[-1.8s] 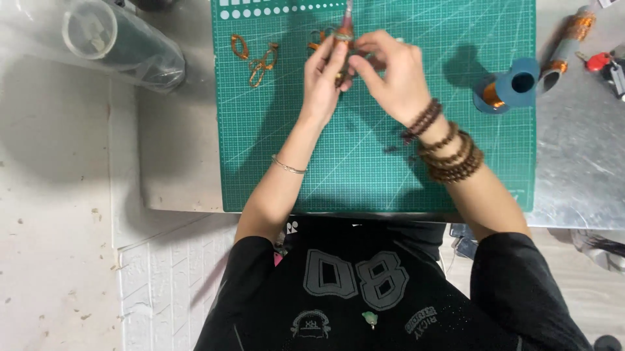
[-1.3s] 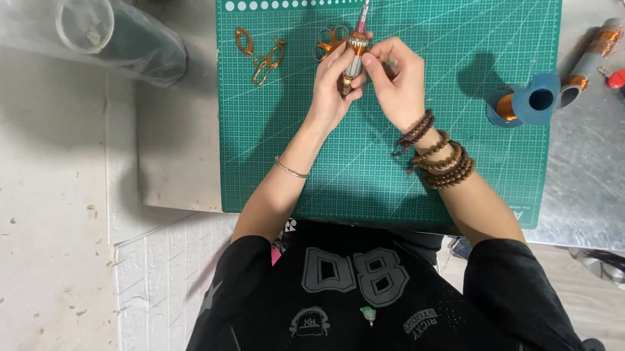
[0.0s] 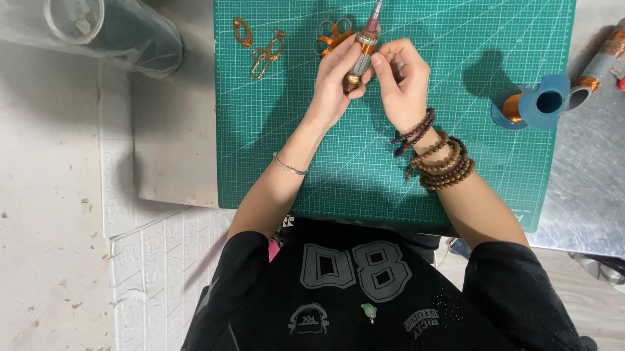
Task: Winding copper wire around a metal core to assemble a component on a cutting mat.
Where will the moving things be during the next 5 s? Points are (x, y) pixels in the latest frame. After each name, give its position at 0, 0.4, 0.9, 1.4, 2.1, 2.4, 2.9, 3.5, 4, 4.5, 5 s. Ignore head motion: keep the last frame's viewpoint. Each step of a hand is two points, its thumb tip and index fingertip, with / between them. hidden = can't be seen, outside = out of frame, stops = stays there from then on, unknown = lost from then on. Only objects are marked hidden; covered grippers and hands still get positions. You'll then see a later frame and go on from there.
left hand: (361, 47)/(376, 47) (369, 54)/(374, 25) (359, 49)/(376, 41) (361, 47)/(372, 26) (361, 52)/(373, 33) (361, 49)/(371, 29) (362, 59)/(371, 29) (360, 51)/(375, 40) (366, 56)/(372, 36) (355, 42)/(376, 29) (359, 54)/(372, 34)

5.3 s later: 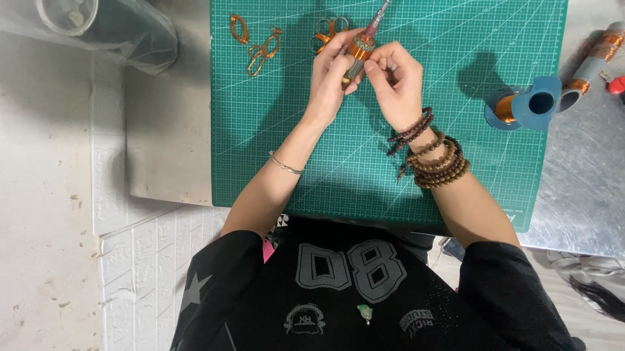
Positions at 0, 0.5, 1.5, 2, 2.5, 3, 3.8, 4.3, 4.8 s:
left hand: (352, 55)/(368, 36) (358, 52)/(375, 38) (360, 59)/(373, 38) (360, 55)/(376, 46) (359, 49)/(375, 37) (371, 55)/(377, 26) (364, 50)/(373, 30) (366, 52)/(370, 25) (369, 55)/(374, 36)

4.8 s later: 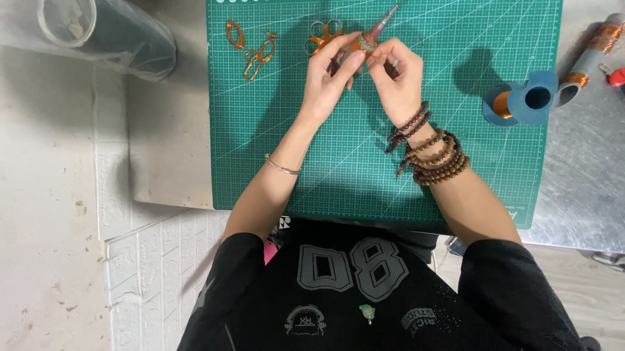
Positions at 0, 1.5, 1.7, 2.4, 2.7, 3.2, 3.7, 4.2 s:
blue spool of copper wire: (517, 101) (510, 96) (509, 96) (505, 92) (499, 90) (496, 87) (492, 87) (484, 82)
left hand: (361, 55)/(365, 36) (359, 55)/(366, 39) (359, 54)/(365, 29) (356, 51)/(363, 31) (346, 48)/(363, 38) (353, 50)/(362, 29) (359, 53)/(361, 28) (367, 60)/(367, 32)

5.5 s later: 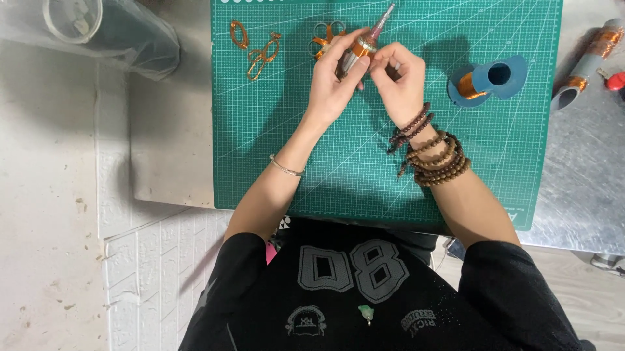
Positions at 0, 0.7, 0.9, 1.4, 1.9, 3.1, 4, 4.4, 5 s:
blue spool of copper wire: (484, 82) (479, 78) (479, 78) (479, 78) (479, 78) (472, 76) stops
left hand: (366, 58)/(368, 29) (368, 55)/(367, 27) (367, 53)/(371, 32) (365, 53)/(363, 30) (361, 51)/(365, 32) (361, 52)/(368, 31) (359, 50)/(370, 38) (357, 51)/(369, 41) (352, 48)/(369, 40)

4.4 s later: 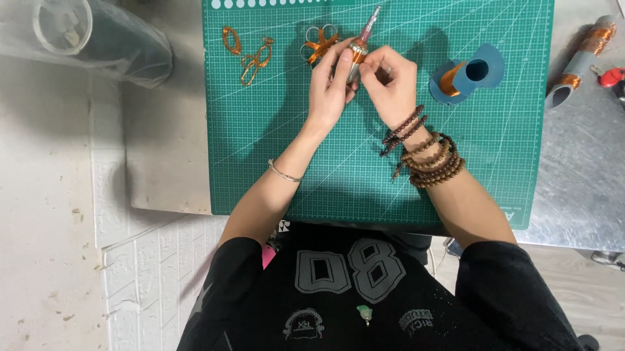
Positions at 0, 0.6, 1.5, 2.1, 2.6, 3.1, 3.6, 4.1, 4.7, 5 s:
blue spool of copper wire: (465, 76) (460, 75) (454, 76) (450, 77) (451, 77) (451, 78) (452, 78) (446, 83) (445, 83) (441, 84)
left hand: (349, 54)/(361, 43) (344, 51)/(361, 43) (338, 49)/(355, 61) (352, 55)/(363, 42) (354, 67)/(364, 46) (351, 66)/(363, 42) (354, 56)/(362, 35) (360, 59)/(361, 31) (348, 53)/(357, 40) (340, 49)/(352, 28)

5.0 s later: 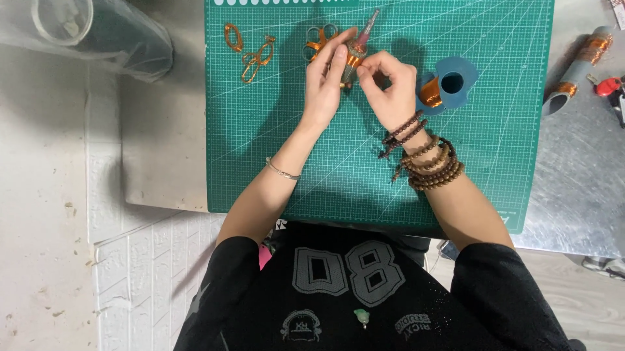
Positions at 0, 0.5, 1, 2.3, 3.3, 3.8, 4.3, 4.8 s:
screwdriver-like metal core with copper winding: (354, 56) (356, 53) (356, 52) (359, 55) (354, 53) (345, 50) (344, 51) (314, 37)
blue spool of copper wire: (442, 88) (441, 88) (440, 88) (434, 89) (434, 89) (427, 94) (432, 99) (442, 110)
left hand: (344, 49)/(356, 29) (361, 61)/(360, 30) (366, 62)/(361, 39) (357, 57)/(363, 40) (362, 59)/(360, 39) (354, 55)/(352, 38) (353, 56)/(353, 39) (325, 42)/(329, 31)
right hand: (360, 66)/(362, 77) (363, 63)/(368, 75) (364, 62)/(369, 76) (363, 64)/(368, 79) (365, 64)/(368, 75) (429, 64)/(443, 79) (424, 95)/(442, 114) (434, 104)/(458, 126)

